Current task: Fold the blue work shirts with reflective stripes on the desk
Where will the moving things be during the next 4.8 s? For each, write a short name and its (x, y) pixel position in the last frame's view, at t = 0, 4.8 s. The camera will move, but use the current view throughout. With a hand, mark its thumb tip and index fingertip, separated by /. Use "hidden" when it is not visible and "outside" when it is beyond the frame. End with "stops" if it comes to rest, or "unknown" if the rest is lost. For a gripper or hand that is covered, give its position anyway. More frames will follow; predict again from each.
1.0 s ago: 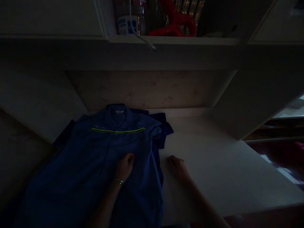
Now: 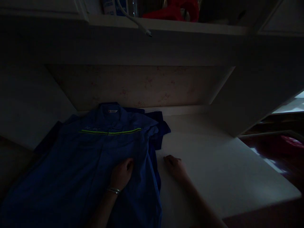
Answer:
lighter blue work shirt with thin reflective stripe: (95, 168) (173, 153)
left hand: (132, 163)/(134, 161) (143, 123)/(140, 122)
right hand: (165, 157)/(164, 161) (174, 124)/(174, 124)

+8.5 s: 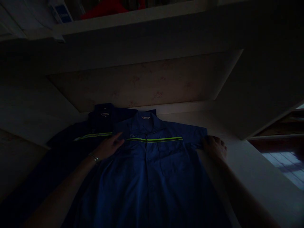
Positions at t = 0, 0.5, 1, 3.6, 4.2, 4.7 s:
lighter blue work shirt with thin reflective stripe: (150, 174) (153, 166) (153, 165) hidden hidden (161, 222)
left hand: (120, 138)/(120, 131) (131, 147)/(129, 138) (131, 146)/(130, 139) unknown
right hand: (203, 138)/(207, 137) (203, 129)/(208, 126) (201, 120)/(202, 122) unknown

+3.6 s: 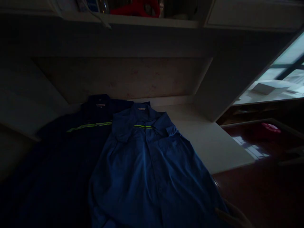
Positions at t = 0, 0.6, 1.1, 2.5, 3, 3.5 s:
lighter blue work shirt with thin reflective stripe: hidden hidden (174, 163) (175, 121) (176, 119) (183, 115)

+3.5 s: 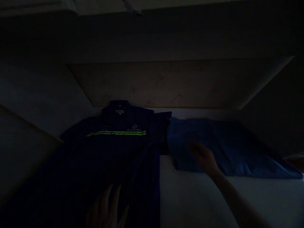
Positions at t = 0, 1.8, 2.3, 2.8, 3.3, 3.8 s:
navy work shirt with reflective stripe and chest logos: (105, 171) (149, 191) (144, 186) (145, 181) (146, 176) (145, 180)
right hand: (190, 147)/(187, 144) (198, 146)/(203, 135) (203, 142)/(203, 134) (207, 134)/(210, 130) (197, 139)/(195, 135) (205, 136)/(205, 136)

